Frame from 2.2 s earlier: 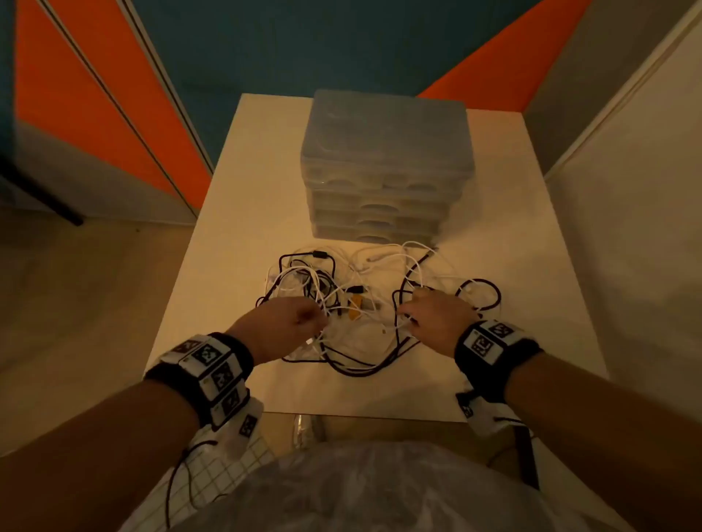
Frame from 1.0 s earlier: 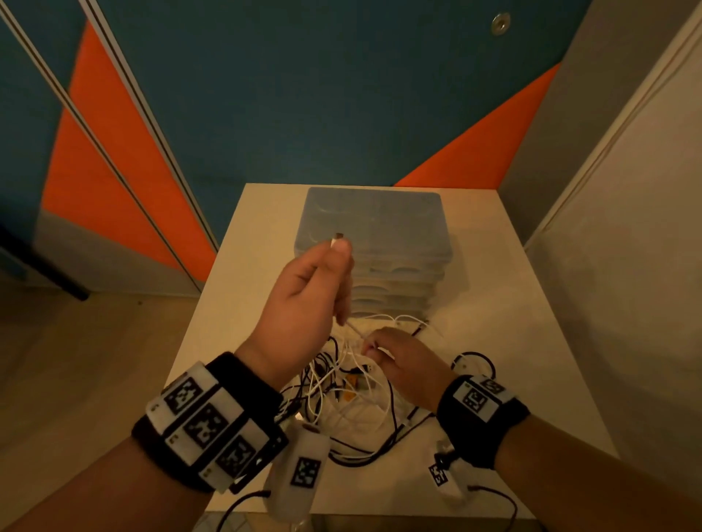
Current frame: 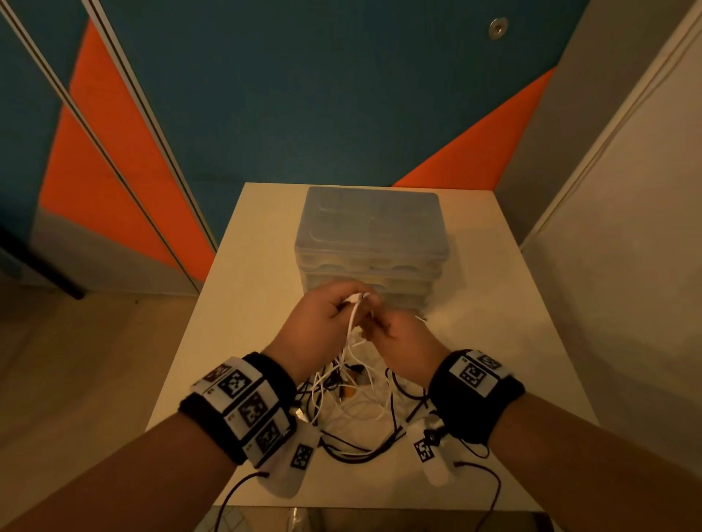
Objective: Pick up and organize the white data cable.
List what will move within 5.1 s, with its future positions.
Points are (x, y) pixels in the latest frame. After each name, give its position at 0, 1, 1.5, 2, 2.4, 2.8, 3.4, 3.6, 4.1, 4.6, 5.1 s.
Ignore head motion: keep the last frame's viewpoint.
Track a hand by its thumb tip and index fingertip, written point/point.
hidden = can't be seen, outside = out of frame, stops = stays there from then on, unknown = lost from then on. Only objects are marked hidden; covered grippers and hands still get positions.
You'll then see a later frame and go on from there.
white data cable bunch: (353, 318) (322, 311) (336, 325) (351, 338) (362, 348) (309, 348) (272, 339) (288, 328) (315, 285) (352, 247) (382, 205)
left hand: (373, 295)/(382, 305) (344, 277)/(366, 285) unknown
right hand: (358, 315)/(350, 322) (450, 363)/(439, 365) unknown

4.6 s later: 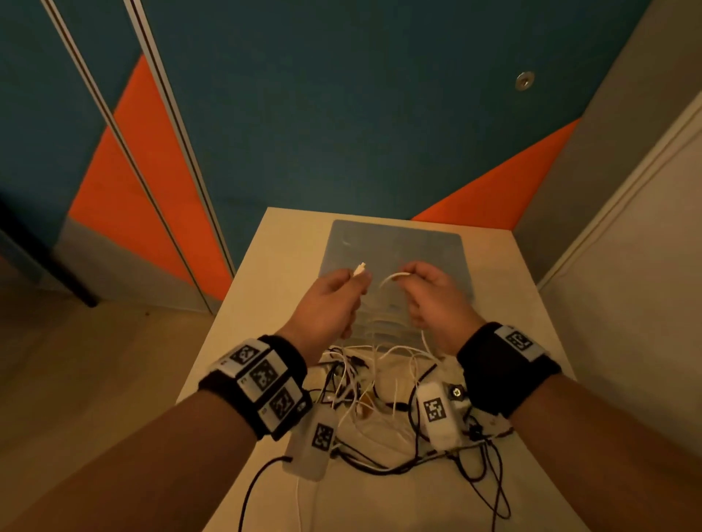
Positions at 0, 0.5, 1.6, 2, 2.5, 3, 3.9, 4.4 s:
white data cable bunch: (378, 287) (413, 250) (404, 252) (426, 273) (412, 285) (401, 224) (429, 243) (417, 212)
left hand: (366, 272)/(360, 294) (406, 251)/(419, 271) (360, 233)/(361, 256) (424, 188)/(437, 204) (423, 200)/(440, 200) (360, 143)/(390, 164) (467, 251)/(443, 257) (400, 144)/(385, 186)
right hand: (398, 274)/(396, 279) (421, 241)/(418, 246) (491, 252)/(503, 249) (450, 205)/(448, 202) (434, 206)/(438, 200) (408, 268)/(414, 263) (448, 253)/(445, 234) (426, 286)/(419, 290)

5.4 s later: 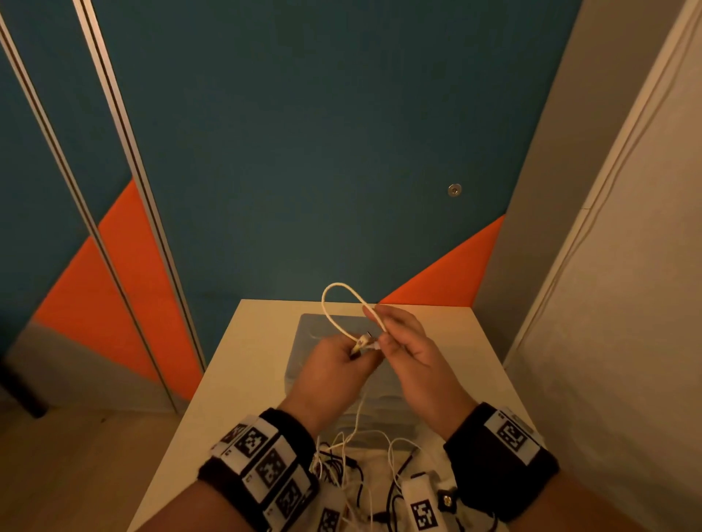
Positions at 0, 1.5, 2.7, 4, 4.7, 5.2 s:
white data cable bunch: (360, 340) (369, 321) (344, 339) (295, 390) (331, 384) (311, 395)
left hand: (386, 344)/(380, 366) (378, 295)/(388, 327) (362, 274)/(367, 298) (302, 288)/(299, 333) (345, 302)/(347, 340) (331, 302)/(335, 343)
right hand: (379, 337)/(364, 312) (381, 352)/(374, 366) (335, 374)/(326, 357) (351, 447)/(361, 449) (374, 366)/(378, 375) (439, 422)/(432, 413)

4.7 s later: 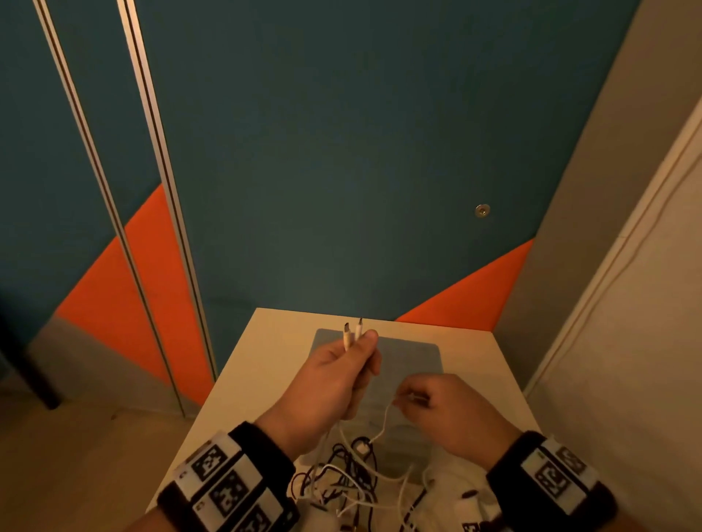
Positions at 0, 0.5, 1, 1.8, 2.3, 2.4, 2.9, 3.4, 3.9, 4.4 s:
white data cable bunch: (351, 417) (332, 434) (326, 449) (395, 462) (413, 462) (414, 469) (399, 438) (401, 440) (391, 374) (401, 408)
left hand: (372, 331)/(372, 372) (357, 331)/(360, 377) (355, 344)/(357, 390) (404, 375)/(424, 414) (438, 411)/(436, 440) (444, 427)/(443, 459) (430, 347)/(422, 361) (409, 321)/(421, 354) (410, 250)/(421, 287) (427, 281)/(439, 323)
right hand: (395, 398)/(399, 408) (460, 460)/(453, 450) (430, 516)/(432, 506) (474, 422)/(462, 422) (465, 404)/(434, 403) (463, 392)/(438, 393) (398, 379)/(399, 405) (386, 397)/(378, 389) (382, 453)/(378, 455) (374, 453)/(366, 457)

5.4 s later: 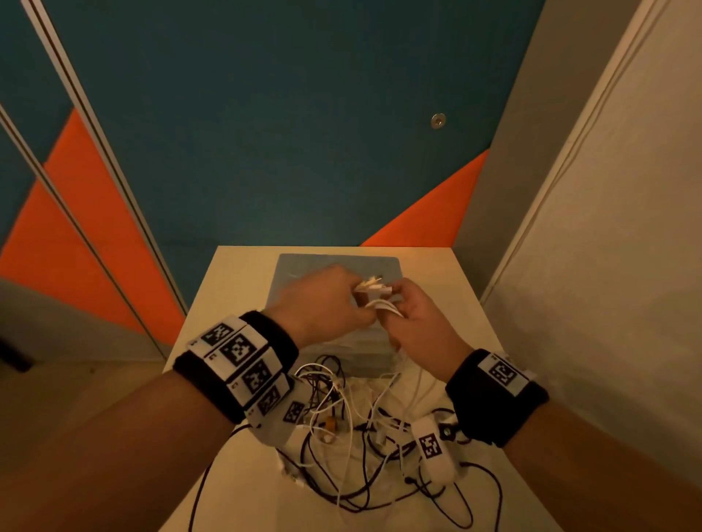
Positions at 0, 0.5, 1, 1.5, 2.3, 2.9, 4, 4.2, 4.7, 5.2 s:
white data cable bunch: (380, 305) (330, 300) (300, 266) (344, 250) (384, 270) (348, 221) (376, 254) (370, 193) (399, 177) (398, 148)
left hand: (377, 308)/(363, 308) (344, 186)/(336, 211) (262, 63)/(291, 106) (329, 139)/(344, 182) (401, 164)/(405, 210) (388, 62)/(401, 115) (384, 218)/(374, 232) (385, 220)/(386, 242) (393, 280)/(382, 308) (397, 210)/(362, 160)
right hand: (380, 306)/(376, 295) (391, 352)/(386, 346) (387, 431)/(392, 436) (415, 263)/(402, 276) (380, 273)/(385, 210) (328, 266)/(318, 259) (355, 180)/(339, 188) (387, 76)/(380, 101) outside outside

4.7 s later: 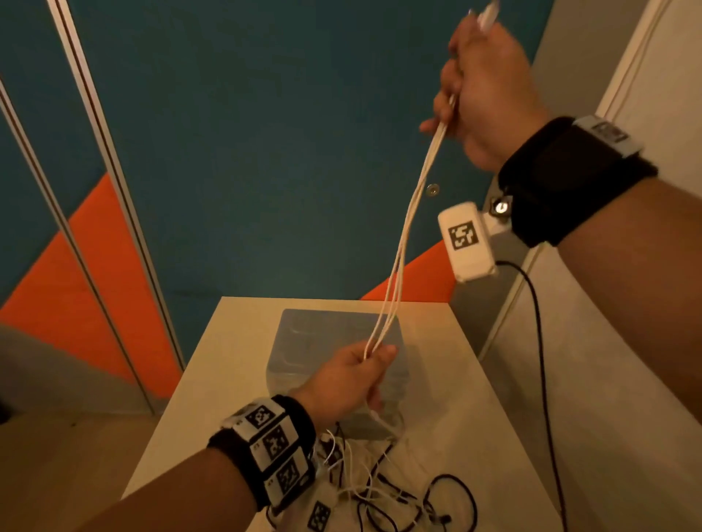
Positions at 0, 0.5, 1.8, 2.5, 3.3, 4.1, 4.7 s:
white data cable bunch: (400, 258) (399, 233) (299, 336) (315, 376) (313, 382) (356, 351) (359, 351)
left hand: (394, 347)/(384, 374) (400, 291)/(367, 238) (335, 217)/(322, 252) (353, 312)/(327, 348) (337, 328)/(336, 359) (377, 336)/(384, 355) (367, 327)/(386, 340)
right hand: (467, 23)/(449, 53) (402, 96)/(395, 123) (286, 429)/(274, 435) (433, 440)/(423, 436) (388, 445)/(384, 448) (385, 365)/(366, 357) (373, 337)/(352, 345)

